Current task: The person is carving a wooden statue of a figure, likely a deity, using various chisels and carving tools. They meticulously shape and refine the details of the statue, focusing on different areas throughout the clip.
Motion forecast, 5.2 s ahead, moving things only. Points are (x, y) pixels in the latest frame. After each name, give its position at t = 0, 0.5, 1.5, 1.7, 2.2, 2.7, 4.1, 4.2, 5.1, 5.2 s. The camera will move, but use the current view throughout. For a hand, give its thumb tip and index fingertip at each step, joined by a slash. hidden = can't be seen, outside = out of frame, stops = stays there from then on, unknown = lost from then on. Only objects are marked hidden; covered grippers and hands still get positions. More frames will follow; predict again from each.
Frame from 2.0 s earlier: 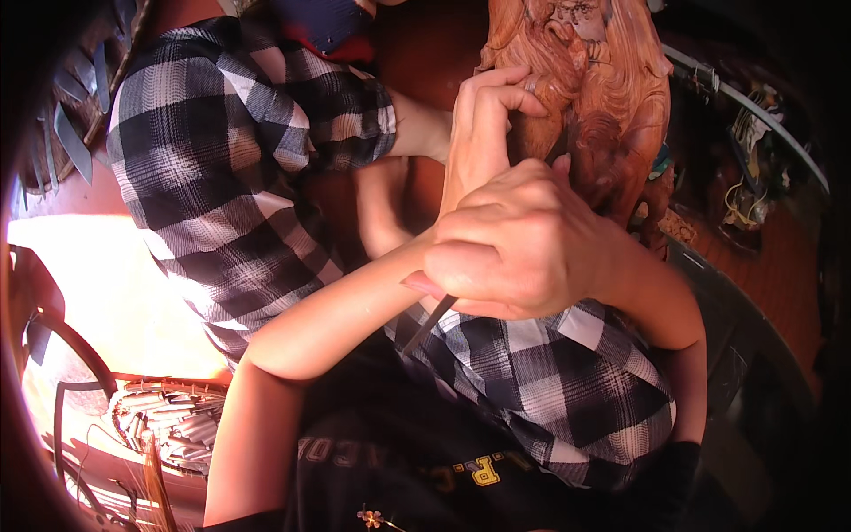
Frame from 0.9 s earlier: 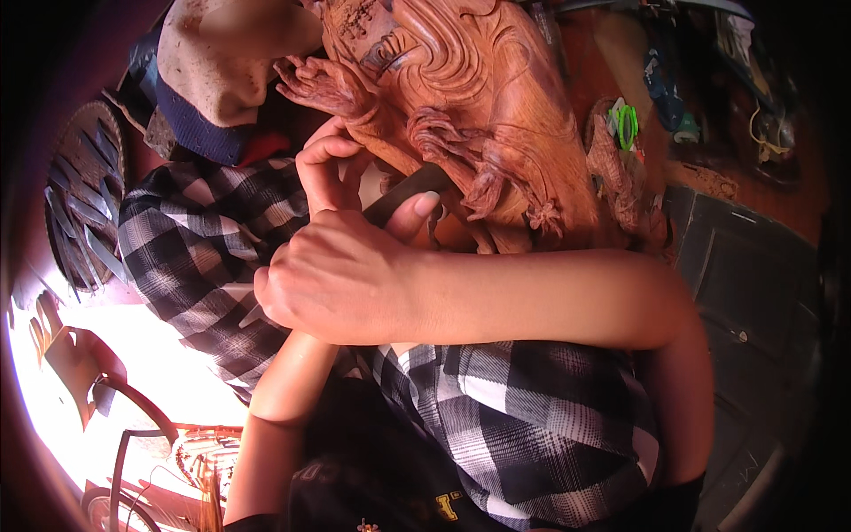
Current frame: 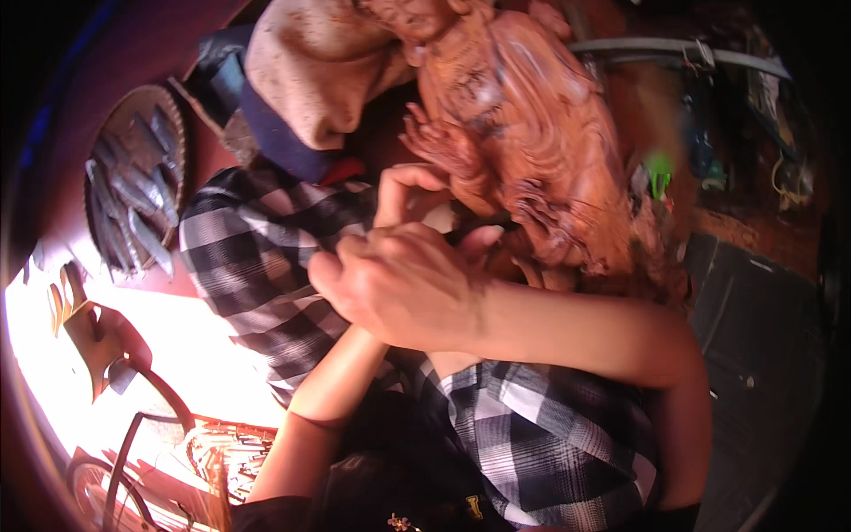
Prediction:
flat steel carving blade: (459, 234) (108, 171) hidden hidden hidden hidden hidden hidden hidden hidden
left hand: (497, 241)/(450, 188) (154, 180)/(148, 181) (141, 212)/(141, 214) (125, 225)/(125, 228) (168, 186)/(165, 189) (197, 172)/(188, 183) (512, 301)/(498, 261) (514, 298)/(500, 258) (501, 231)/(486, 205) (503, 231)/(485, 209)
right hand: (341, 289)/(350, 271) (359, 354)/(315, 333) (418, 327)/(406, 321) (419, 322)/(413, 313) (429, 318)/(419, 306) (433, 318)/(421, 306) (436, 349)/(415, 327) (437, 345)/(416, 322) (413, 292)/(435, 283) (405, 305)/(424, 289)

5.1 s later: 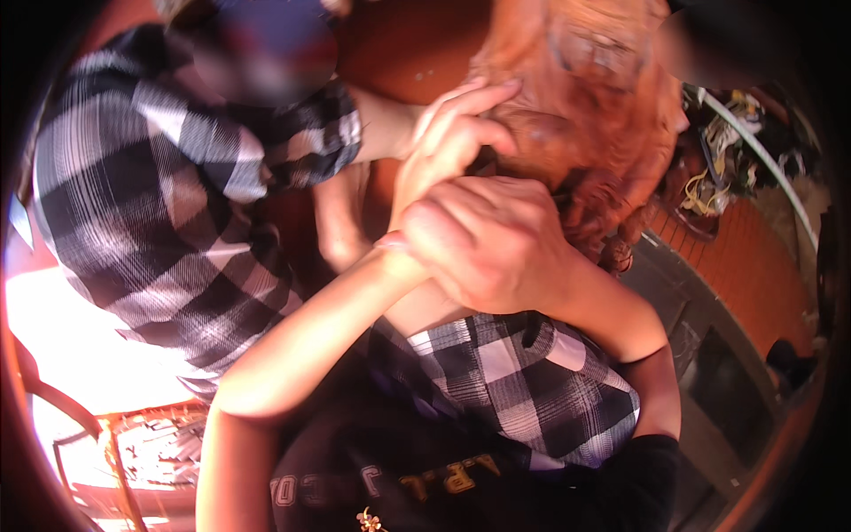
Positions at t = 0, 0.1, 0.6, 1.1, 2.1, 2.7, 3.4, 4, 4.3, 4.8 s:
wide steel carving knife with rounded end: hidden hidden (498, 165) (469, 156) (485, 154) (497, 170) (512, 192) (625, 225) (677, 246) (742, 280)
left hand: (512, 180)/(503, 145) (509, 177)/(500, 149) (445, 109)/(428, 75) (456, 175)/(442, 144) (464, 155)/(447, 123) (485, 158)/(466, 125) (497, 196)/(469, 153) (444, 281)/(446, 258) (448, 294)/(456, 266) (635, 408)/(662, 370)
right hand: (397, 243)/(433, 234) (392, 264)/(419, 242) (344, 257)/(368, 227) (322, 171)/(347, 164) (334, 181)/(360, 171) (344, 273)/(358, 223) (367, 321)/(395, 287) (397, 383)/(393, 369) (452, 367)/(461, 247) (697, 199)/(696, 182)

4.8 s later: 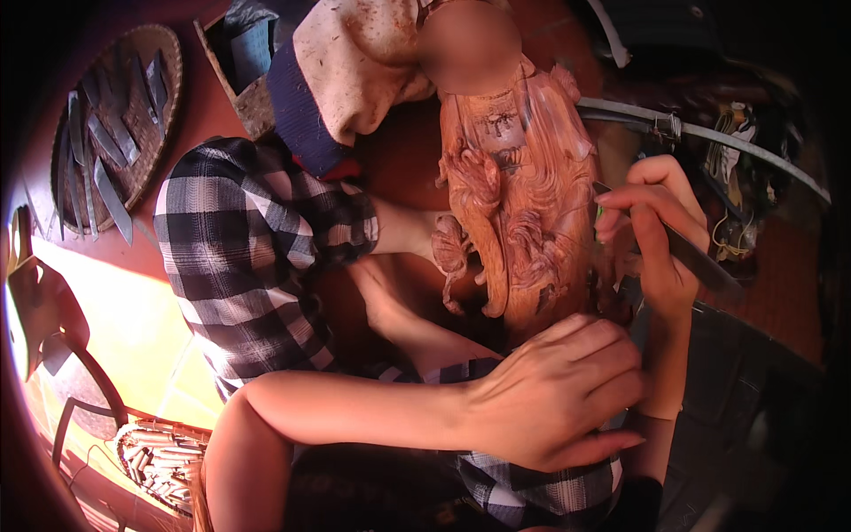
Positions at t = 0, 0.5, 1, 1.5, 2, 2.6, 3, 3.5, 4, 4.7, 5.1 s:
wide steel carving knife with rounded end: (691, 257) (625, 212) (609, 204) (604, 186) (606, 188) (611, 186) (593, 215) (622, 207) (616, 210) (610, 184) (664, 200)
left hand: (623, 435)/(641, 385) (608, 344)/(646, 290) (604, 341)/(645, 283) (605, 315)/(653, 263) (600, 310)/(646, 254) (603, 318)/(648, 266) (596, 327)/(637, 274) (601, 338)/(649, 293) (596, 344)/(641, 301) (602, 303)/(645, 244) (577, 385)/(613, 356)
right hand: (616, 211)/(607, 196) (556, 214)/(555, 206) (557, 230)/(545, 212) (543, 203)/(539, 191) (542, 201)/(538, 188) (545, 185)/(546, 175) (545, 201)/(542, 194) (566, 184)/(562, 168) (562, 194)/(556, 182) (553, 178)/(551, 167) (622, 206)/(624, 183)

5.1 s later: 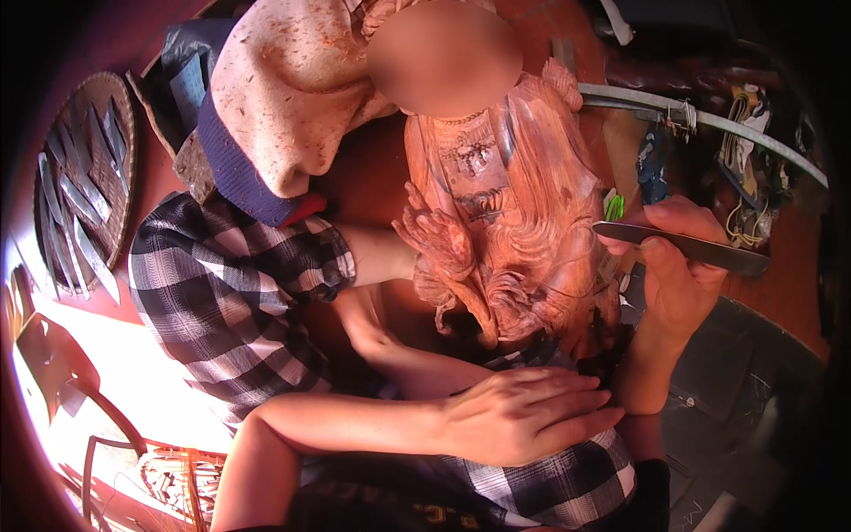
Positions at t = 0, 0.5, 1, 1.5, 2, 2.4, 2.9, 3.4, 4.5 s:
wide steel carving knife with rounded end: (683, 246) (658, 255) (543, 228) (570, 206) (607, 204) (599, 225) (642, 272) (563, 240) (566, 412)
left hand: (566, 433)/(607, 408) (562, 434)/(588, 417) (559, 417)/(581, 402) (594, 369)/(645, 339) (592, 368)/(640, 336) (585, 384)/(632, 349) (566, 445)/(607, 421) (584, 396)/(616, 378) (511, 409)/(497, 386)
right hand: (631, 251)/(636, 221) (582, 287)/(578, 276) (540, 254)/(539, 248) (538, 239)/(546, 236) (542, 237)/(540, 228) (537, 229)/(530, 224) (596, 259)/(568, 254) (525, 256)/(509, 245) (541, 433)/(536, 412)

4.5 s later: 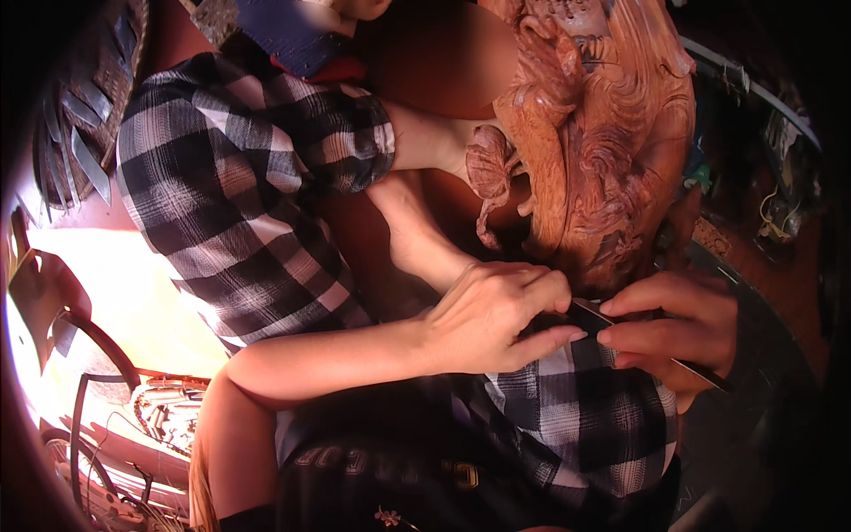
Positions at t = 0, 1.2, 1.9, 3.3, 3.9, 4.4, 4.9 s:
wide steel carving knife with rounded end: (645, 342) (493, 311) (523, 336) (508, 312) (499, 317) (361, 143) (138, 88)
left hand: (565, 337)/(553, 305) (470, 296)/(476, 279) (501, 314)/(500, 321) (484, 305)/(486, 293) (481, 312)/(494, 296) (379, 238)/(375, 221) (131, 104)/(121, 123)
right hand: (609, 367)/(614, 337) (510, 348)/(508, 333) (528, 366)/(530, 360) (534, 356)/(542, 346) (522, 357)/(531, 351) (526, 339)/(535, 279) (515, 333)/(504, 316)

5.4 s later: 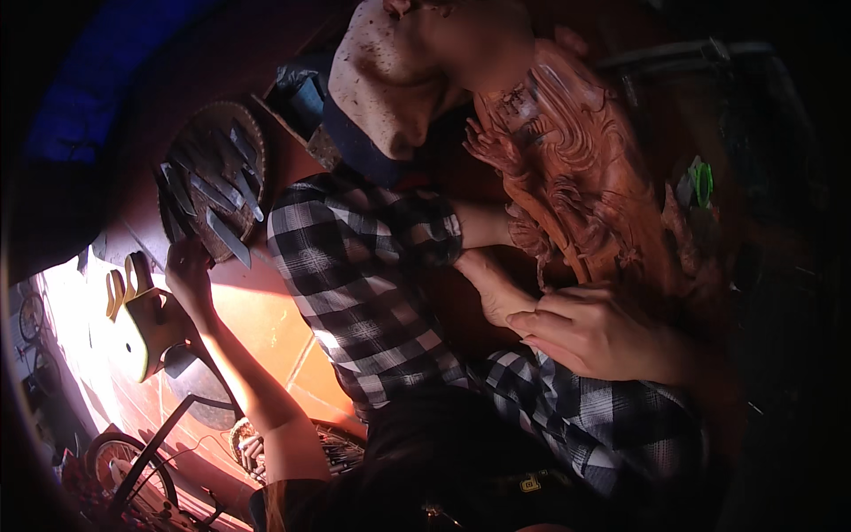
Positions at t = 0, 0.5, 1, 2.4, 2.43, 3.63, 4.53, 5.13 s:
long narrow steel carving blade: (173, 217) (578, 303) (552, 270) (547, 288) (548, 285) (559, 293) (548, 303) (532, 302)
left hand: (196, 239)/(196, 241) (510, 278)/(505, 276) (541, 257)/(571, 251) (532, 248)/(565, 244) (534, 250)/(566, 244) (546, 251)/(573, 241) (539, 237)/(569, 244) (526, 257)/(531, 242)
right hand: (527, 349)/(512, 322) (523, 323)/(528, 272) (549, 284)/(554, 249) (538, 262)/(533, 230) (541, 262)/(535, 230) (552, 256)/(544, 223) (544, 265)/(536, 231) (481, 348)/(507, 310)

